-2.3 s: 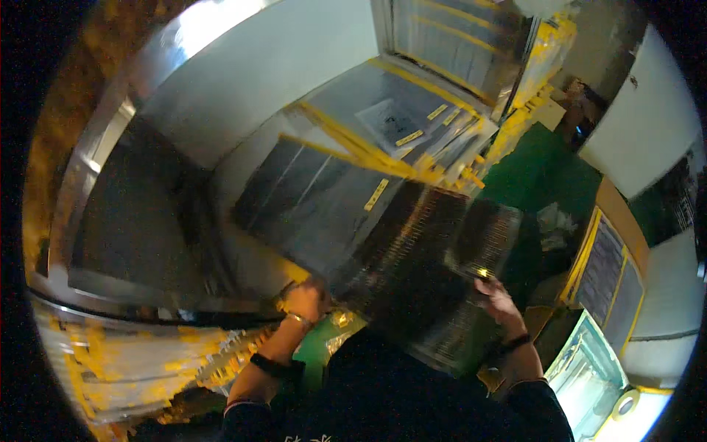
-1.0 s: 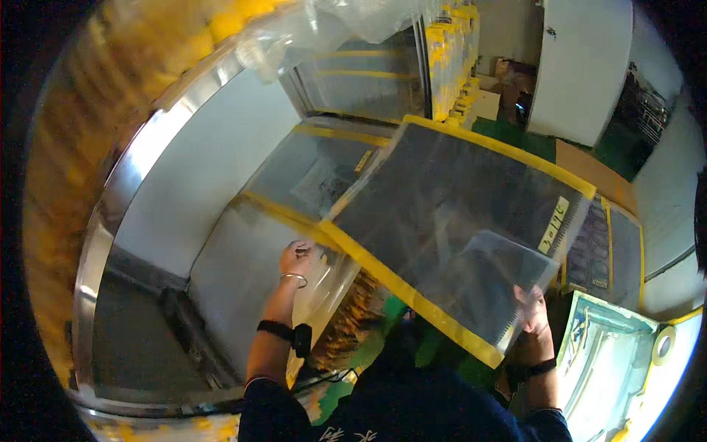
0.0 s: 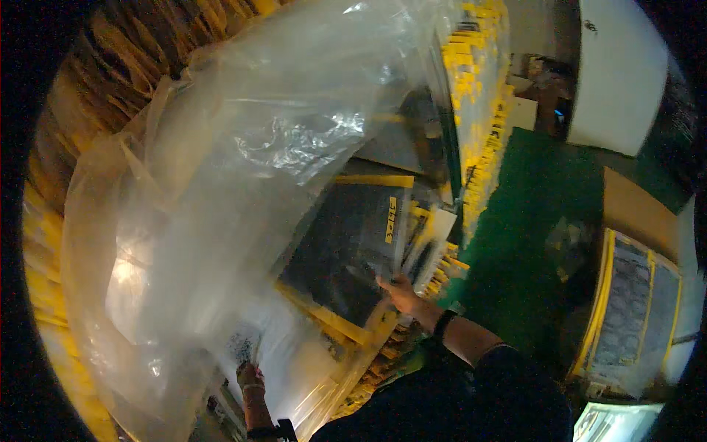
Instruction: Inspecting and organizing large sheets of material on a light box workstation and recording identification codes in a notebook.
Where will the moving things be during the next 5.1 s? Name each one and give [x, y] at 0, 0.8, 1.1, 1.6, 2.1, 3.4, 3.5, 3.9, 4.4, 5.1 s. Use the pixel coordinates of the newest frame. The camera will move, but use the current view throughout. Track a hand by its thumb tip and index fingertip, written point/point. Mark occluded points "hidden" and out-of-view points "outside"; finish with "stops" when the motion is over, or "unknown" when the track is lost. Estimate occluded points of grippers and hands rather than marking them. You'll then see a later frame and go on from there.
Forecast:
dark yellow-edged sleeve labelled 30196: [348, 249] [317, 243] hidden hidden hidden hidden hidden hidden hidden hidden
clear dot-patterned film sheets: hidden hidden [623, 318] [623, 318] [623, 318] [620, 328] [614, 333] stops
left hand: [245, 362]/[248, 363] [309, 291]/[308, 293] [437, 280]/[442, 282] [595, 306]/[593, 298] [608, 267]/[612, 245] [611, 289]/[608, 287] [600, 288]/[599, 283] [603, 298]/[607, 293] [605, 287]/[608, 282] [606, 296]/[605, 286]
right hand: [380, 280]/[381, 283] [432, 313]/[426, 306] [576, 386]/[579, 380] outside [590, 425]/[590, 425] [597, 379]/[597, 378] [597, 377]/[597, 377] [593, 372]/[591, 373] [580, 379]/[580, 379] [585, 374]/[583, 376]

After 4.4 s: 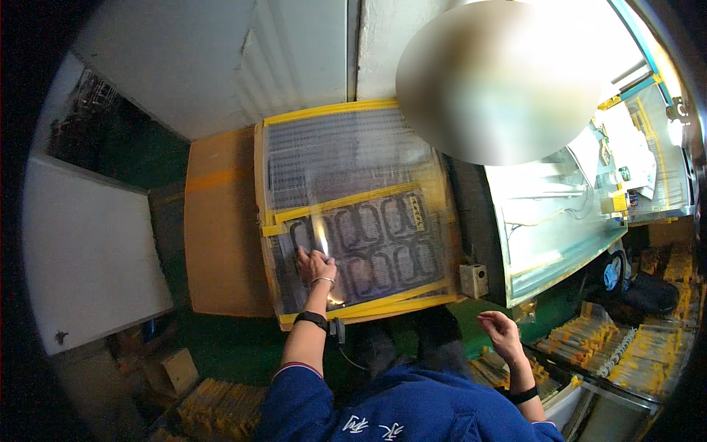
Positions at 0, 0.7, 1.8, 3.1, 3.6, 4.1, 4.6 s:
clear dot-patterned film sheets: [376, 215] [372, 212] [381, 239] [530, 202] stops
translucent patterned yellow-edged sleeve: [345, 158] [345, 158] [345, 158] [345, 158] [343, 162] [348, 157] [261, 150]
left hand: [322, 260]/[315, 259] [333, 256]/[320, 258] [330, 283]/[333, 281] [355, 225]/[350, 217] [266, 196]/[241, 197] [254, 176]/[252, 181] [160, 174]/[158, 171]
right hand: [482, 321]/[479, 316] [477, 318]/[475, 312] [465, 264]/[462, 244] [481, 274]/[485, 260] [428, 287]/[430, 277] [415, 279]/[417, 270] [405, 247]/[406, 240]

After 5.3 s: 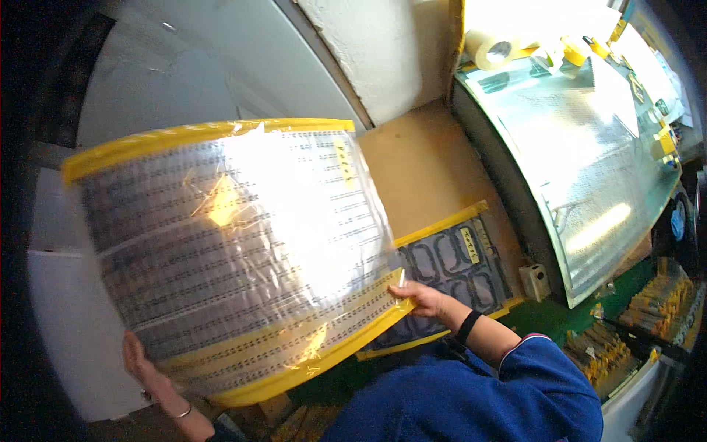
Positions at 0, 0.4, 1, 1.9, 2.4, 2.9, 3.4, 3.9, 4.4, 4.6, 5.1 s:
clear dot-patterned film sheets: [574, 182] [574, 182] [574, 182] [574, 182] [574, 182] [583, 187] [618, 223] [667, 250] hidden hidden hidden
dark striped yellow-edged sleeve labelled 30197: hidden [381, 237] [403, 263] [417, 289] [370, 263] [348, 364] [530, 194] [523, 194] [528, 183] stops
translucent patterned yellow-edged sleeve: [243, 254] [381, 224] [369, 218] [391, 226] stops
left hand: [129, 332]/[127, 327] [381, 297]/[366, 263] [370, 250]/[369, 253] [467, 305]/[449, 267] [305, 372]/[301, 364] unknown
right hand: [392, 286]/[379, 289] [441, 280]/[446, 277] [458, 269]/[449, 275] [493, 321]/[489, 317] [538, 325]/[517, 307] [616, 241]/[609, 241] [642, 253]/[637, 243] [678, 278]/[677, 267] unknown

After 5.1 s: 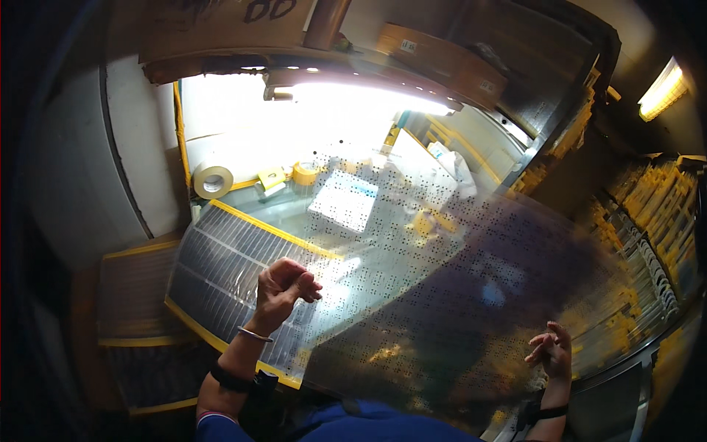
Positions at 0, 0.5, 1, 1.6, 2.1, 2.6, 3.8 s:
clear dot-patterned film sheets: [436, 287] [353, 327] [399, 329] [387, 334] [374, 338] [380, 334] [370, 334]
dark striped yellow-edged sleeve labelled 30197: [245, 287] [245, 287] [247, 281] [260, 289] [257, 288] [257, 294] [255, 297]
left hand: [310, 275]/[308, 276] [212, 315]/[210, 306] [292, 357]/[289, 357] [291, 347]/[288, 355] [296, 377]/[289, 372] [318, 366]/[316, 361] [312, 316]/[313, 318]
right hand: [552, 337]/[549, 319] [461, 324]/[455, 311] [484, 307]/[476, 300] [468, 308]/[457, 301] [449, 317]/[440, 302] [455, 307]/[447, 292] [444, 310]/[435, 295]

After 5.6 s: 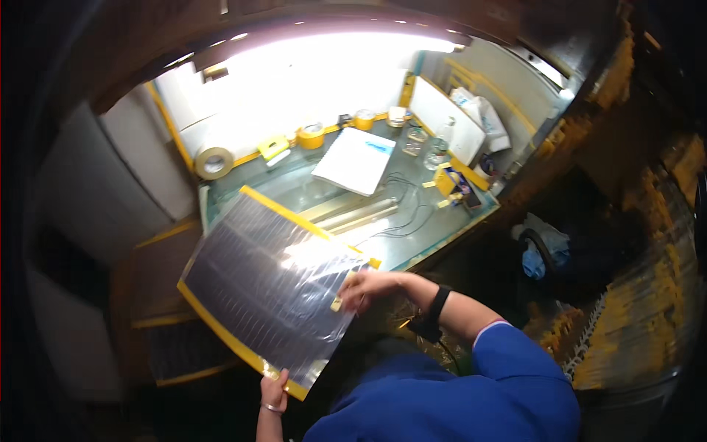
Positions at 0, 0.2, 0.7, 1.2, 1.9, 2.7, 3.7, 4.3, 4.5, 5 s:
dark striped yellow-edged sleeve labelled 30197: [276, 290] [272, 294] [267, 286] [290, 257] [290, 257] [290, 257] [292, 247] [306, 255] stops
white spiral notebook: [356, 161] [356, 161] [355, 161] [384, 201] [411, 227] [391, 226] [377, 231] [383, 226] stops
black and white pen: hidden hidden hidden hidden hidden [403, 234] [436, 224] [440, 212] [440, 227] [435, 240]
left hand: [283, 371]/[280, 368] [259, 384]/[251, 370] [228, 371]/[219, 367] [344, 296]/[337, 279] [402, 281]/[401, 259] [332, 324]/[347, 332] [323, 321]/[327, 326] [426, 264]/[423, 256] [417, 266]/[414, 256] [443, 257]/[427, 244]
right hand: [345, 302]/[343, 303] [368, 235]/[372, 221] [349, 202]/[353, 183] [413, 246]/[407, 234] [451, 248]/[442, 257] [444, 222]/[445, 211] [436, 222]/[429, 214] [433, 202]/[417, 221] [423, 233]/[417, 233] [415, 238]/[414, 232]

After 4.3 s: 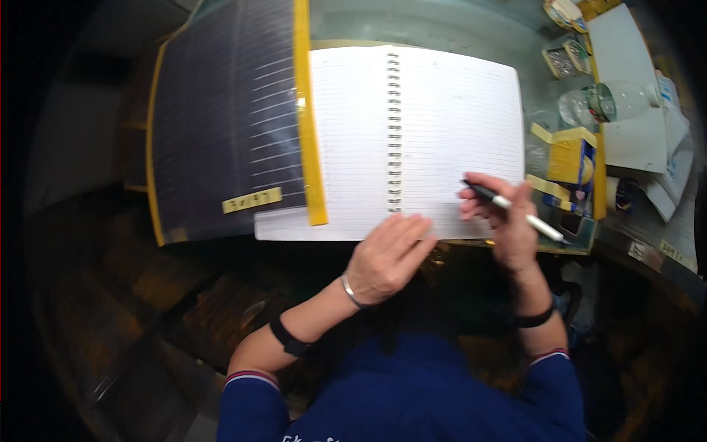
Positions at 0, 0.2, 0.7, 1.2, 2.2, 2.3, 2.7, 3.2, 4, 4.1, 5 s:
black and white pen: [514, 210] [495, 218] [465, 235] [456, 244] [476, 218] [475, 218] [481, 218] [481, 218] [486, 219] [484, 219] [492, 217]
left hand: [419, 252]/[426, 237] [409, 238]/[418, 222] [445, 276]/[442, 236] [462, 304]/[468, 274] [421, 231]/[426, 214] [419, 231]/[424, 214] [425, 232]/[434, 215] [419, 231]/[430, 214] stops
right hand: [521, 179]/[469, 176] [462, 200]/[457, 189] [442, 198]/[448, 189] [440, 206]/[447, 195] [441, 193]/[448, 190] [439, 193]/[446, 190] [450, 193]/[454, 190] [447, 194]/[452, 192] [451, 193]/[455, 192] [451, 194]/[457, 193] [457, 193]/[461, 193]

